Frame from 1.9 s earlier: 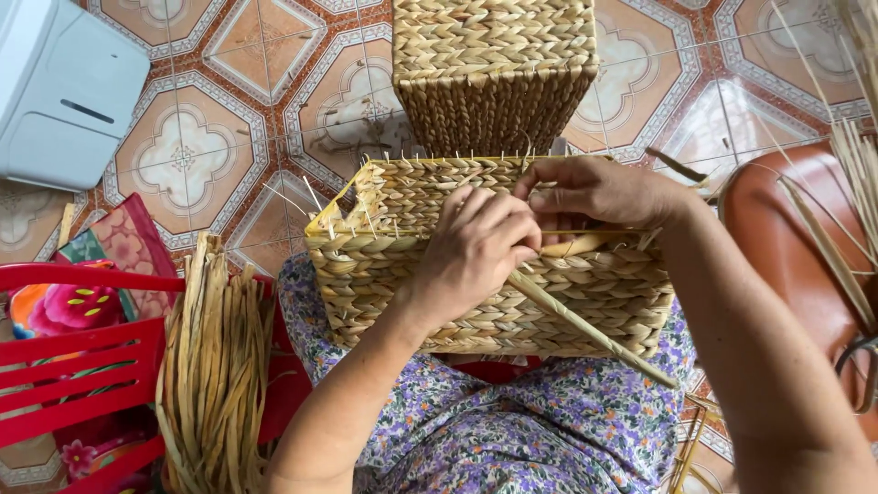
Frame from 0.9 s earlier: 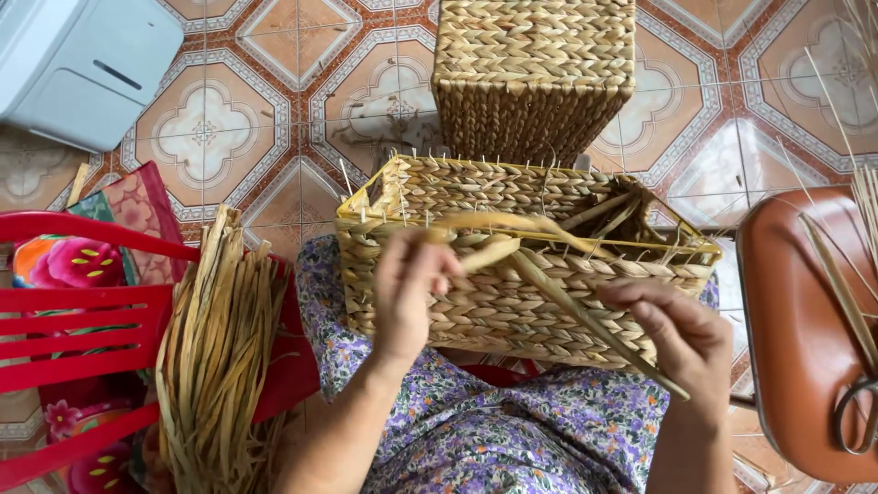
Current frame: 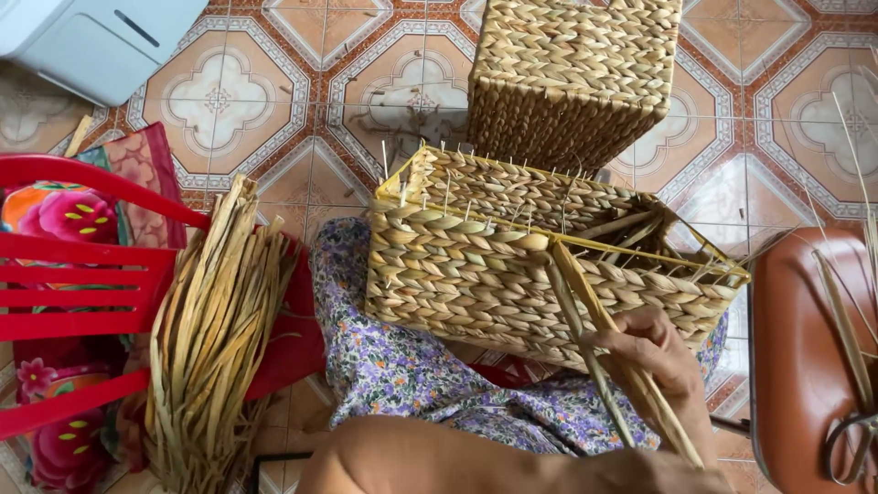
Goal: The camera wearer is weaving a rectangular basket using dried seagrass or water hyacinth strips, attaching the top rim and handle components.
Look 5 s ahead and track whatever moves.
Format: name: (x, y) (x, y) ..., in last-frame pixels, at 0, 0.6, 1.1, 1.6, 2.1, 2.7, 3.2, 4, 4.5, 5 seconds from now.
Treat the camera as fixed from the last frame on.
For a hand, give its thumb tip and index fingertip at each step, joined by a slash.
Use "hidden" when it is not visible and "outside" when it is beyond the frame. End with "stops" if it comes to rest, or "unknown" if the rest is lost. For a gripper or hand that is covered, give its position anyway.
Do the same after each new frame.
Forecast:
greenish dried water hyacinth strip: (587, 350) (653, 304) (671, 250) (596, 277) (608, 276) (621, 274) (644, 291) (632, 313) (625, 328) (603, 315)
golden dried water hyacinth strip: (624, 350) (647, 352) (673, 355) (596, 310) (592, 266) (621, 315) (576, 298) (703, 309) (646, 289) (688, 297)
right hand: (623, 344)/(624, 335) (637, 331)/(642, 301) (561, 279)/(568, 278) (597, 303)/(621, 274) (607, 276)/(616, 275) (655, 297)/(668, 293) (591, 328)/(597, 318) (584, 290)/(589, 280) (661, 314)/(681, 307) (614, 353)/(604, 328)

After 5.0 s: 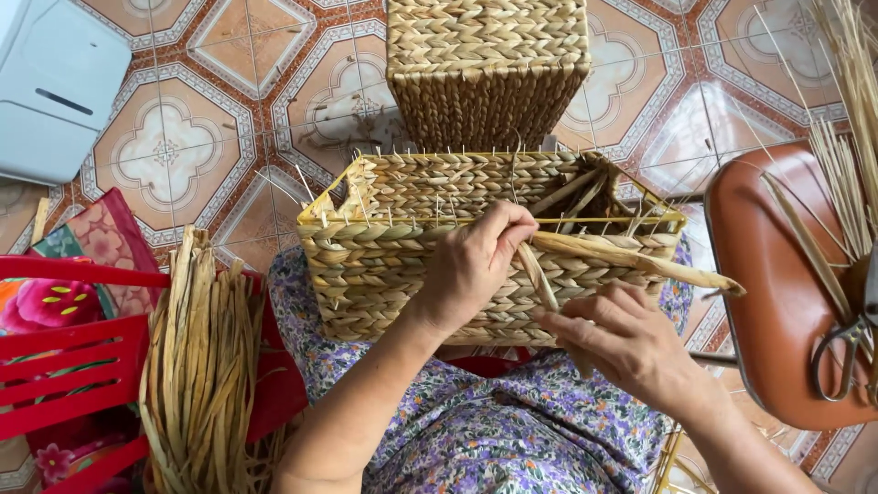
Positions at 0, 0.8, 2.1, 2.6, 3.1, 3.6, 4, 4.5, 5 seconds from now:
greenish dried water hyacinth strip: (549, 295) (570, 261) hidden (674, 307) (627, 293) (584, 282) (588, 284) (576, 282) hidden
golden dried water hyacinth strip: (631, 258) (669, 344) (585, 267) (626, 262) (673, 257) (668, 242) (608, 258) (612, 263) (600, 255)
left hand: (531, 232)/(526, 223) (544, 227)/(543, 225) (566, 253)/(561, 235) (559, 239)/(563, 230) (550, 235)/(551, 228) (562, 237)/(567, 236) (569, 250)/(575, 240) (565, 242)/(567, 236) (584, 241)/(577, 234)
right hand: (575, 328)/(557, 307) (547, 265)/(549, 262) (615, 298)/(621, 280) (584, 246)/(588, 246) (589, 264)/(587, 240) (617, 263)/(636, 233) (636, 279)/(659, 273) (596, 329)/(613, 290) (636, 262)/(635, 232)

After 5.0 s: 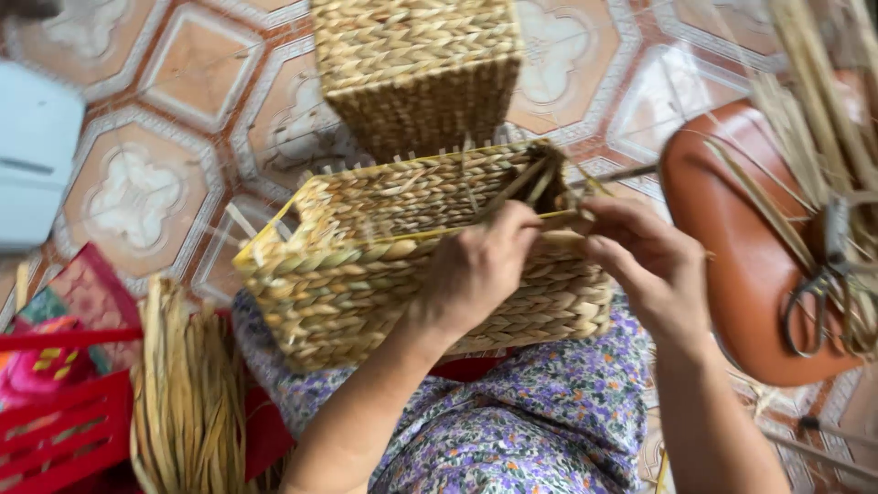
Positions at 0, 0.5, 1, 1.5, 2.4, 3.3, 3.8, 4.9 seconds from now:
unfinished woven basket with yellow wire rim: (432, 255) (434, 258) (434, 255) (434, 251) (428, 258) (425, 258) (480, 250) hidden
golden dried water hyacinth strip: (565, 240) (548, 227) (554, 241) (578, 273) (523, 231) (568, 270) stops
left hand: (535, 232)/(527, 227) (522, 221)/(517, 217) (527, 229)/(525, 222) (535, 237)/(540, 225) (521, 238)/(524, 224) (536, 218)/(529, 224) (312, 338)/(311, 326) (169, 366)/(174, 354)
right hand: (588, 246)/(582, 215) (539, 243)/(550, 231) (545, 244)/(573, 216) (558, 234)/(590, 227) (532, 235)/(540, 221) (588, 238)/(601, 235) (640, 226)/(636, 224) unknown

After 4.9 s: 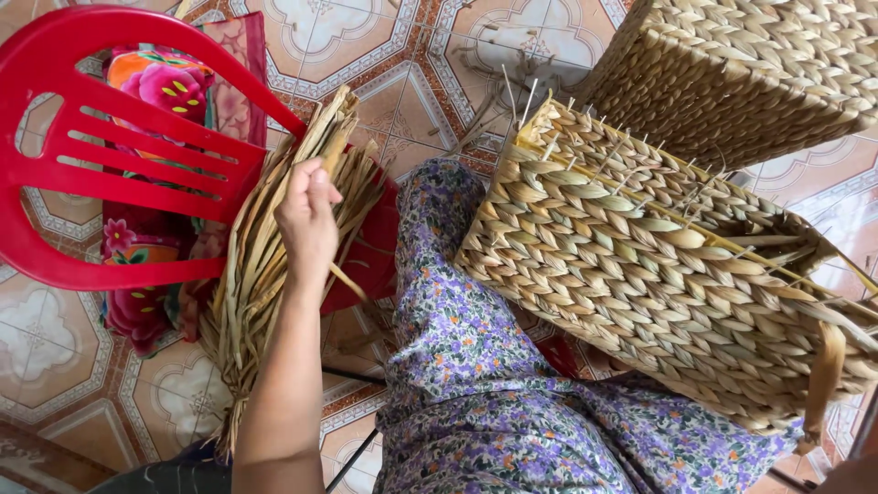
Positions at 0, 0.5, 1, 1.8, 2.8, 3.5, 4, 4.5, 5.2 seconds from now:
unfinished woven basket with yellow wire rim: hidden (697, 258) (712, 249) (702, 239) (689, 243) (685, 244) (725, 250) (694, 246) (702, 252)
golden dried water hyacinth strip: (823, 377) (823, 377) (832, 365) outside outside (785, 333) (853, 392) (808, 338) outside
long tan dried water hyacinth strip: (329, 158) (576, 350) (677, 392) outside (867, 333) outside (860, 347) outside (876, 372)
left hand: (324, 173)/(330, 165) (729, 402)/(745, 379) (791, 308)/(829, 291) (765, 304)/(796, 304) (812, 304)/(803, 292) (805, 300)/(802, 295) (855, 319)/(867, 314) (837, 319)/(843, 308) (832, 319)/(854, 318)

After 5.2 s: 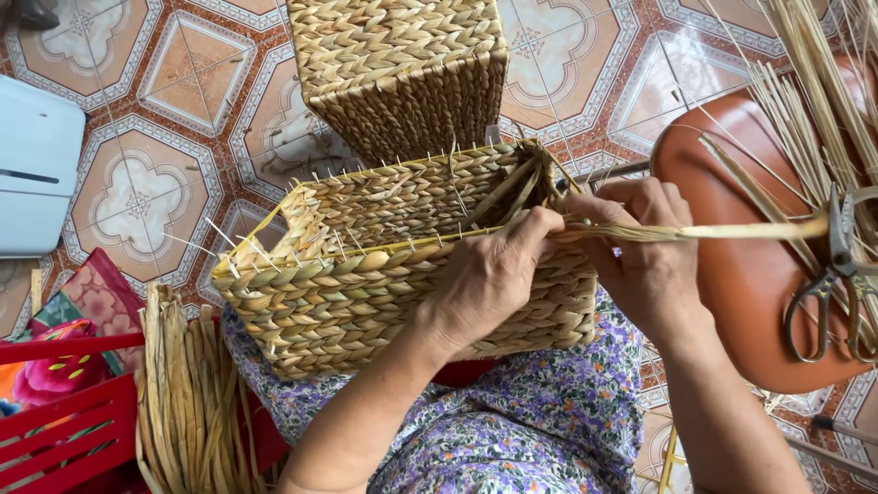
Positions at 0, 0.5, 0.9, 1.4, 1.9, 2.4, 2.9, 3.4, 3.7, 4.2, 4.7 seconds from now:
golden dried water hyacinth strip: (686, 232) (607, 232) (587, 227) (574, 203) (558, 174) (539, 227) (567, 219) (618, 252) (618, 252) hidden hidden
long tan dried water hyacinth strip: (601, 253) (596, 275) (602, 263) (626, 250) (594, 248) (602, 235) (592, 211) (621, 200) (685, 221) (627, 190) (604, 147)
left hand: (543, 236)/(548, 229) (558, 231)/(563, 229) (564, 246)/(558, 212) (586, 265)/(578, 219) (569, 278)/(569, 262) (583, 260)/(574, 245) (585, 264)/(561, 246) (549, 229)/(546, 171) (563, 219)/(567, 161) (573, 208)/(589, 177) (568, 166)/(575, 150)
right hand: (584, 227)/(575, 195) (606, 241)/(622, 214) (609, 225)/(623, 216) (653, 261)/(657, 233) (601, 236)/(593, 220) (619, 214)/(629, 202) (592, 197)/(607, 184) (659, 189)/(652, 192) (686, 229)/(688, 224) (642, 178)/(641, 163) (636, 228)/(635, 212)

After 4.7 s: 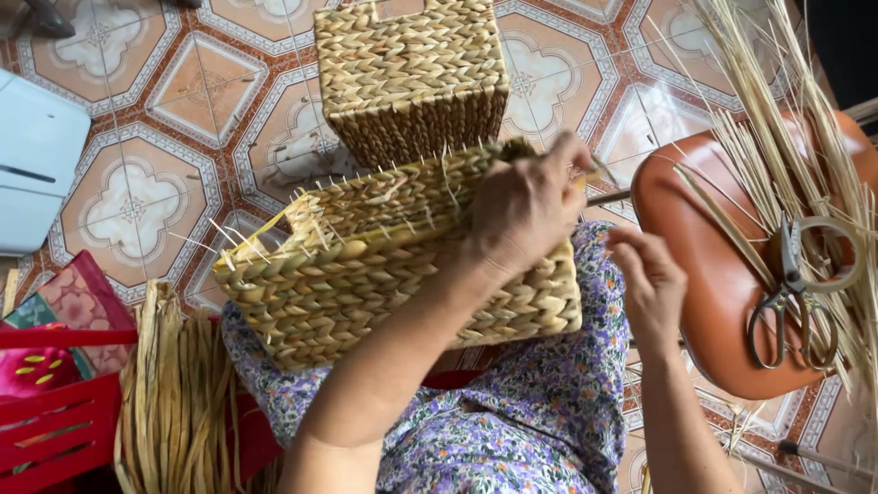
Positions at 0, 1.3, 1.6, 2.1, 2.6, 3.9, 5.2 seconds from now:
unfinished woven basket with yellow wire rim: (409, 258) (429, 388) (427, 384) (415, 390) (421, 389) (425, 381) (438, 374)
golden dried water hyacinth strip: hidden (404, 465) (393, 477) (385, 485) (396, 492) hidden hidden
long tan dried water hyacinth strip: (598, 167) (504, 409) (472, 427) (488, 445) outside (506, 434) (445, 410)
left hand: (566, 182)/(573, 168) (362, 424)/(344, 424) (357, 431)/(334, 433) (355, 437)/(335, 430) (343, 428)/(335, 434) (380, 424)/(363, 419) (357, 416)/(338, 405)
right hand: (622, 245)/(621, 232) (598, 429)/(607, 406) (449, 435)/(418, 424) (383, 402)/(370, 393) (379, 404)/(371, 394) (443, 404)/(420, 391) (476, 426)/(491, 406)

